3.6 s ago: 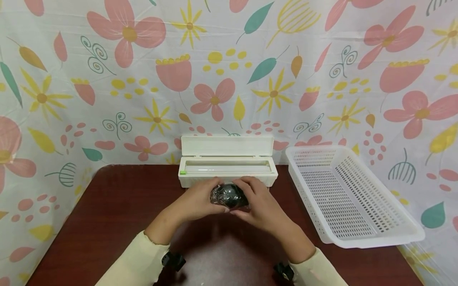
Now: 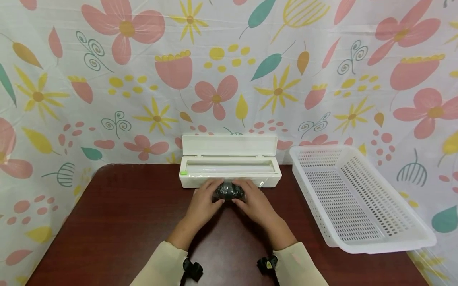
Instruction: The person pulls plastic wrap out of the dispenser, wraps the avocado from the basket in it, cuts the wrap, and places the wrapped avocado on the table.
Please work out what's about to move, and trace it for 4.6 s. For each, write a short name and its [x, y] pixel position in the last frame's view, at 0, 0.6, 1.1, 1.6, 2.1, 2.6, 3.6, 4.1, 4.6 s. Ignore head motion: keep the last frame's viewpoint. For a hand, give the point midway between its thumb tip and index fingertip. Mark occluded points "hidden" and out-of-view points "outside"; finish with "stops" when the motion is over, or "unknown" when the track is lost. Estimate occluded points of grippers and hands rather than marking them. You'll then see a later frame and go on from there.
left hand: [232, 190] [231, 191] [231, 193] [231, 190] [214, 179] [195, 171] stops
right hand: [240, 191] [241, 192] [241, 193] [239, 191] [240, 188] [236, 189] [209, 183] [199, 177] [191, 173]

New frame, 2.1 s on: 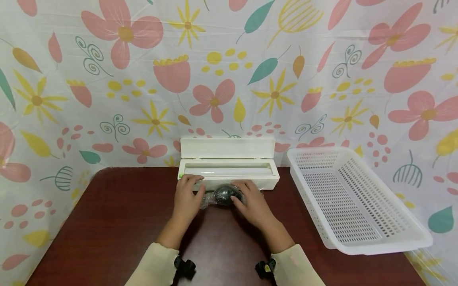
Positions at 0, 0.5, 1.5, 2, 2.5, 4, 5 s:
left hand: [212, 181] [193, 174] stops
right hand: [238, 190] [234, 192] [208, 186] [197, 180] [190, 176] stops

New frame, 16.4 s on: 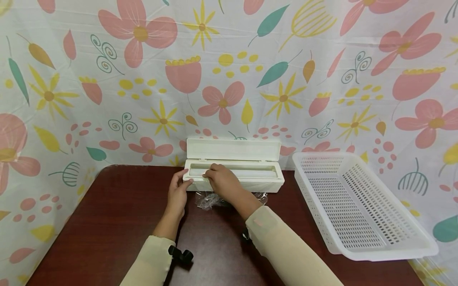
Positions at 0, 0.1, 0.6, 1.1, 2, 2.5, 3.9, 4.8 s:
right hand: [212, 177] [212, 177] [213, 177] [213, 177] [216, 176] [216, 177] [220, 177] [223, 177]

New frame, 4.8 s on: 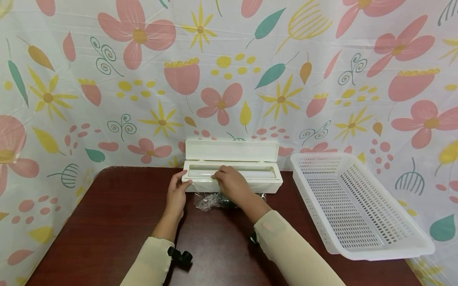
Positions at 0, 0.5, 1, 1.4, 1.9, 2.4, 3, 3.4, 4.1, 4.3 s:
right hand: [222, 178] [223, 177] [224, 178] [225, 177] [226, 178] [228, 177] [230, 178] stops

